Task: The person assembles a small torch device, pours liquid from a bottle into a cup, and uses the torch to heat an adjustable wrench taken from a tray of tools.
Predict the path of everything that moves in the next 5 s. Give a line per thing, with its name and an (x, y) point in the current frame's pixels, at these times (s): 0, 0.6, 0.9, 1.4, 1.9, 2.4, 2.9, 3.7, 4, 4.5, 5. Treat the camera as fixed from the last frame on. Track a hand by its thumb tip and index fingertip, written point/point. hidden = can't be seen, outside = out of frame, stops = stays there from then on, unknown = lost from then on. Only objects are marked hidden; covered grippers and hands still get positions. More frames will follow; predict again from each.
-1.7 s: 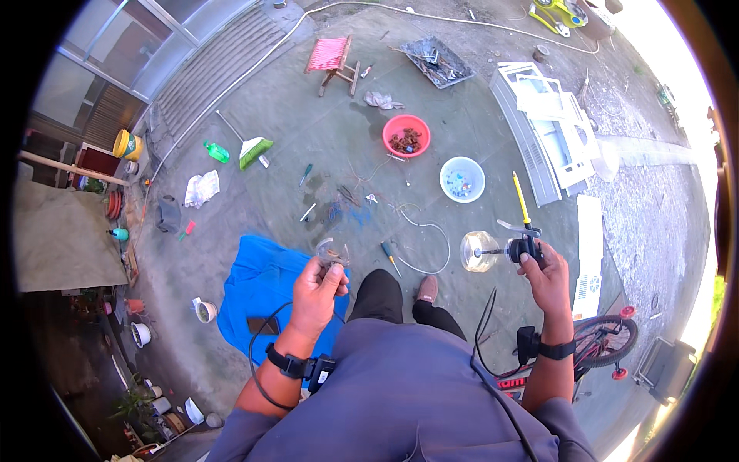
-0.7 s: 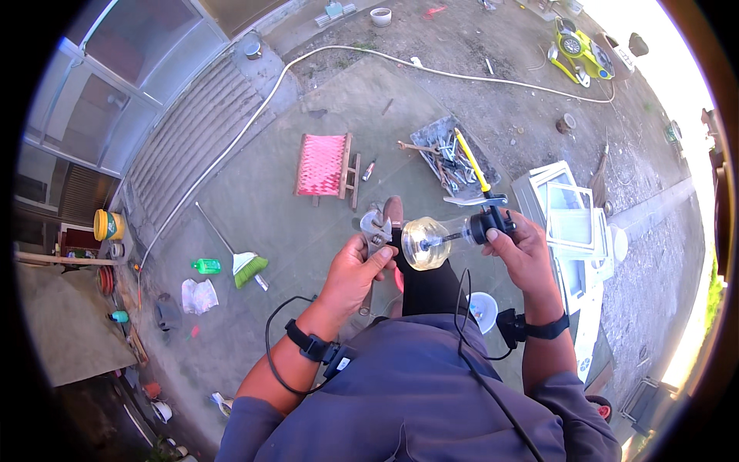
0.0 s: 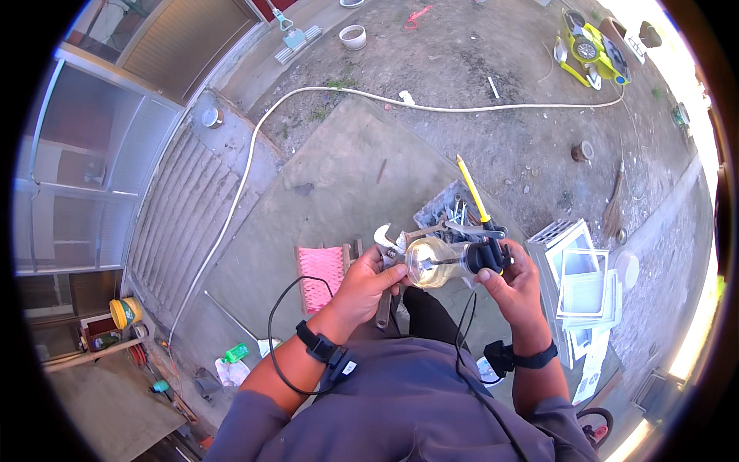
clear oil can with black pump and yellow spout: (464, 259) (456, 175) (449, 193) (442, 185) (432, 159) (452, 83) (502, 50) (526, 29) (517, 25) (522, 17) (515, 30)
silver adjustable wrench: (389, 263) (349, 163) (302, 239) (288, 282) (293, 285) (240, 240) (279, 92) (388, 35) (380, 27) outside (506, 10)
wooden folding stool with pink woven seat: (324, 277) (324, 277) (324, 277) (298, 301) (303, 296) (271, 254) (307, 108) (391, 53) (387, 48) (427, 46) (427, 46)
left hand: (402, 264)/(404, 249) (356, 169)/(354, 171) (305, 244)/(303, 245) (296, 287)/(292, 287) (300, 287)/(295, 292) (242, 245)/(237, 251) (283, 94)/(275, 99) (389, 34)/(382, 36) (382, 27)/(376, 27) outside (508, 9)/(508, 15)
right hand: (479, 274)/(486, 245) (455, 176)/(476, 174) (445, 190)/(471, 190) (438, 181)/(458, 185) (428, 154)/(446, 160) (450, 75)/(469, 84) (505, 44)/(517, 54) (527, 19)/(538, 37) (517, 16)/(528, 34) (521, 12)/(528, 23) (514, 26)/(519, 35)

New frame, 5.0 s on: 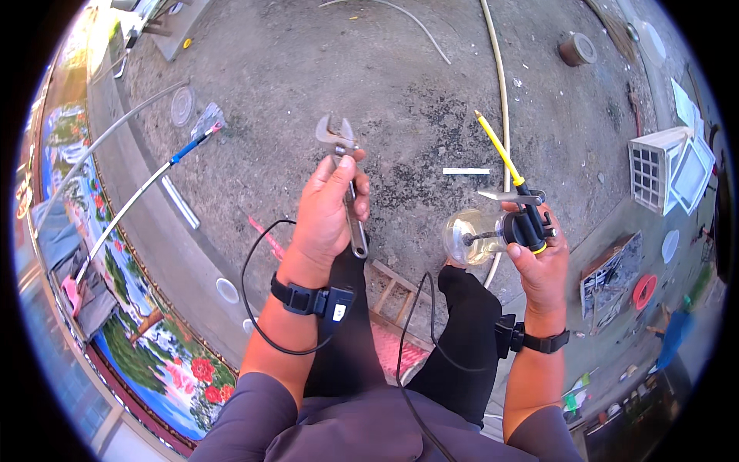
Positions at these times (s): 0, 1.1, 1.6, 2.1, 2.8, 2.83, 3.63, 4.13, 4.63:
clear oil can with black pump and yellow spout: (505, 232) (481, 243) (479, 248) (476, 252) (485, 253) (484, 254) stops
silver adjustable wrench: (344, 164) (433, 203) (443, 206) (444, 209) (426, 193) stops
left hand: (345, 158)/(362, 155) (451, 218)/(453, 196) (460, 217)/(461, 205) (456, 222)/(459, 215) (433, 194)/(439, 196) (434, 194)/(439, 198) (439, 202)/(441, 203) stops
right hand: (507, 246)/(517, 220) (482, 247)/(498, 215) (480, 259)/(496, 216) (462, 253)/(473, 217) (473, 258)/(477, 224) (472, 257)/(478, 225) (466, 259)/(475, 232) stops

